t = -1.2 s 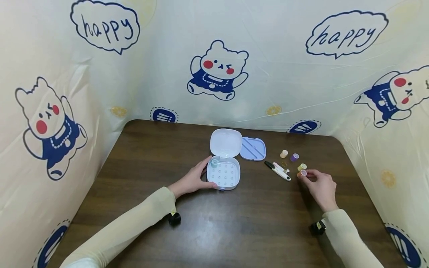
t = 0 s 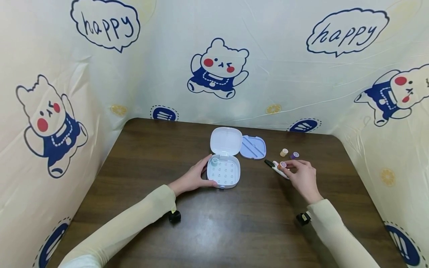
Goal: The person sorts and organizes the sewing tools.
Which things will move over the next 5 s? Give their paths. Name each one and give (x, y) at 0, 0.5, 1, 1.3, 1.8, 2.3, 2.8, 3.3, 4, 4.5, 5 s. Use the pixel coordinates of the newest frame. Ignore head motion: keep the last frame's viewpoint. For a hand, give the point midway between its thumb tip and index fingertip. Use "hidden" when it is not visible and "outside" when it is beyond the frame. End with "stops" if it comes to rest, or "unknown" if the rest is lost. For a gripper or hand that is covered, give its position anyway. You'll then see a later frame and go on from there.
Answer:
orange thread spool: (282, 166) (269, 163) (258, 162) (253, 162) (246, 162) (240, 162) (233, 161) (228, 161) (223, 162) stops
right hand: (277, 167) (263, 164) (253, 162) (247, 163) (240, 163) (233, 163) (227, 162) (221, 162) (216, 163) stops

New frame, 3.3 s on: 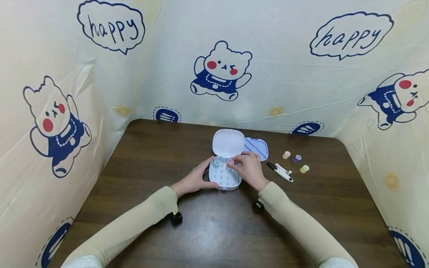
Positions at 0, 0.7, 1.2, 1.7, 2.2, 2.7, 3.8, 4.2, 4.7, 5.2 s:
right hand: (223, 164) (219, 165) (217, 165) (216, 165) (216, 165) (218, 164) (235, 164) (244, 164) (253, 163) (263, 165)

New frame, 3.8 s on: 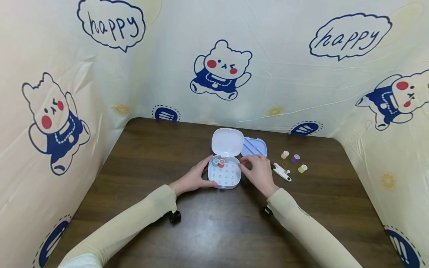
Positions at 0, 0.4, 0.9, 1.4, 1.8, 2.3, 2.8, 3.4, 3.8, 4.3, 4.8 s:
right hand: (234, 164) (243, 163) (251, 163) (262, 164) (273, 164) (287, 164) (297, 164) (299, 167) stops

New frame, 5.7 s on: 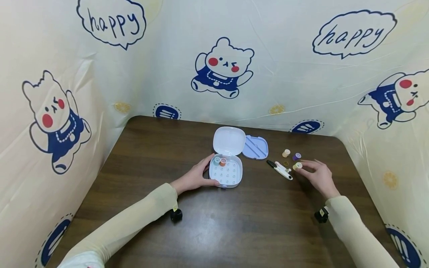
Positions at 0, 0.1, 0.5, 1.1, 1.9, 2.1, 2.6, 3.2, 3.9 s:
yellow thread spool: (298, 166) (296, 166) (285, 165) (270, 164) (255, 163) (251, 163) (243, 163) (235, 163) (230, 163)
right hand: (292, 167) (290, 167) (280, 165) (266, 164) (250, 164) (246, 164) (237, 164) (229, 164) (224, 163)

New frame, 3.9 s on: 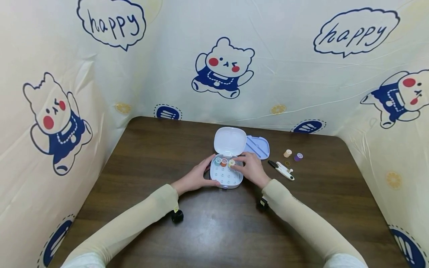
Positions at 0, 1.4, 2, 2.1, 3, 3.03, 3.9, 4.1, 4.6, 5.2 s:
right hand: (225, 164) (224, 164) (226, 163) (228, 163) (249, 161) (250, 161) (274, 161) (280, 160) (292, 157) (295, 156)

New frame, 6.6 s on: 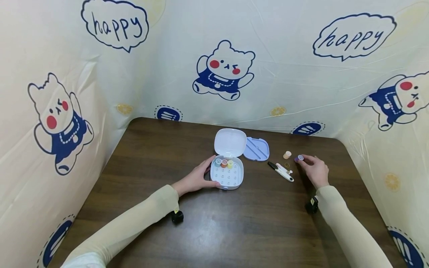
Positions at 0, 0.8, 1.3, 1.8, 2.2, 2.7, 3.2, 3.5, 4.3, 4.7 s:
purple thread spool: (299, 159) (297, 160) (292, 161) (285, 160) (277, 160) (268, 159) (258, 159) (253, 159) (241, 160) (239, 161)
right hand: (295, 158) (292, 161) (286, 162) (281, 161) (271, 160) (262, 160) (253, 160) (247, 160) (235, 161) (233, 162)

